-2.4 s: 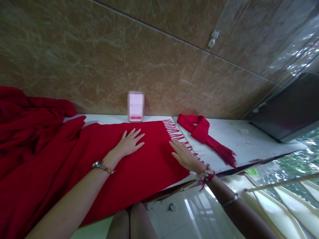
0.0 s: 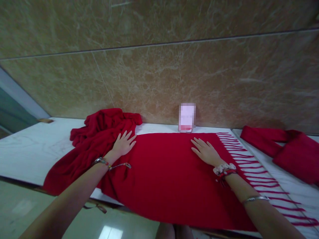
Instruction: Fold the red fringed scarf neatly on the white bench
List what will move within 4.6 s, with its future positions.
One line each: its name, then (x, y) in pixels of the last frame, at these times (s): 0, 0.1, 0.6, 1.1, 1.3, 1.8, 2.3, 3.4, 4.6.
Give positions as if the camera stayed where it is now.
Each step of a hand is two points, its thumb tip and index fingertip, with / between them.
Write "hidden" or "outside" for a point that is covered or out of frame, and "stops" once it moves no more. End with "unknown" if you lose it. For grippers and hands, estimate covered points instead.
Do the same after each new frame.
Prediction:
red fringed scarf: (159, 174) (161, 174) (165, 171) (167, 171) (168, 172) (168, 171) (169, 172) (165, 173) (171, 176)
left hand: (134, 142)/(135, 136) (134, 141)/(135, 135) (159, 141)/(157, 134) (164, 136)/(163, 130) (163, 137)/(163, 131) (165, 138)/(167, 131) (165, 138)/(166, 132) (167, 151)/(166, 143) unknown
right hand: (192, 148)/(190, 141) (192, 148)/(190, 141) (198, 148)/(195, 140) (198, 138)/(198, 132) (199, 141)/(199, 135) (198, 141)/(198, 134) (209, 140)/(209, 133) (194, 164)/(193, 151) (209, 184)/(205, 167)

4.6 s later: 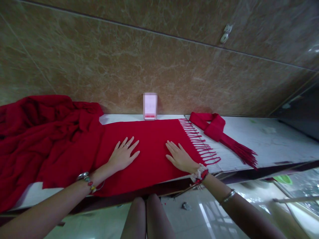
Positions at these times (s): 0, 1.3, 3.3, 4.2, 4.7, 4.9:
red fringed scarf: (137, 158) (137, 154) (136, 156) (133, 146) stops
right hand: (166, 155)/(165, 145) (166, 119)/(168, 120) (196, 155)/(188, 155) (188, 144)/(180, 141) (189, 155)/(178, 151) (195, 146)/(183, 141)

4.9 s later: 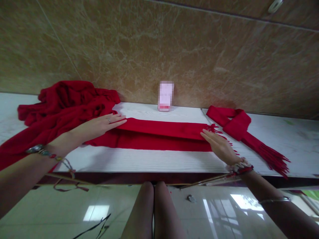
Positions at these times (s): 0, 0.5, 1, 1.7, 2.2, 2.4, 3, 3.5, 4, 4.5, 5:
left hand: (108, 127)/(127, 122) (110, 142)/(125, 143) (108, 143)/(125, 144) (147, 139)/(155, 137) (164, 143)/(170, 136) (165, 141)/(171, 136) (175, 139)/(178, 132) (170, 129)/(170, 123) (172, 130)/(172, 124) unknown
right hand: (212, 142)/(198, 134) (205, 150)/(192, 145) (204, 149)/(193, 144) (202, 149)/(191, 146) (219, 148)/(209, 145) (217, 149)/(207, 146) (220, 144)/(212, 144) (186, 127)/(184, 125) (192, 123)/(189, 121) (199, 119)/(196, 117) (203, 120)/(200, 117)

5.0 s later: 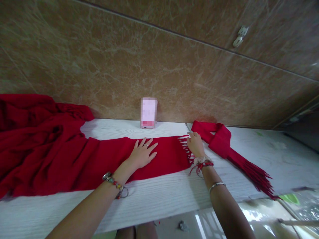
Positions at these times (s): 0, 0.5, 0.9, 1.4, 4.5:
right hand: (189, 138)/(186, 134) (192, 138)/(191, 134) (184, 139)/(181, 138) (183, 143)/(179, 143) (198, 147)/(195, 148)

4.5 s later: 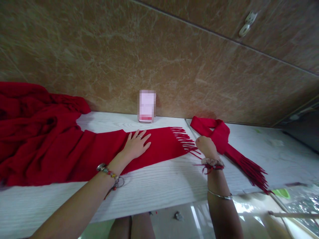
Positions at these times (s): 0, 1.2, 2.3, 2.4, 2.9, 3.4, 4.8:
right hand: (196, 142)/(193, 143) (188, 140)/(185, 142) (193, 145)/(189, 146) (194, 146)/(189, 146) (198, 144)/(193, 145) (187, 143)/(182, 145) (186, 140)/(181, 141)

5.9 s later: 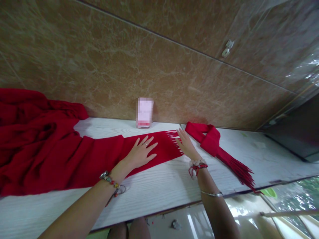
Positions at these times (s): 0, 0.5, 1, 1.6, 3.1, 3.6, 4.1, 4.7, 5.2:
right hand: (177, 140)/(175, 132) (186, 141)/(183, 141) (187, 144)/(184, 147) (184, 151)/(180, 152) (188, 149)/(183, 149) (178, 153)/(175, 140) (166, 148)/(162, 139) (161, 143)/(158, 135) (174, 139)/(173, 133)

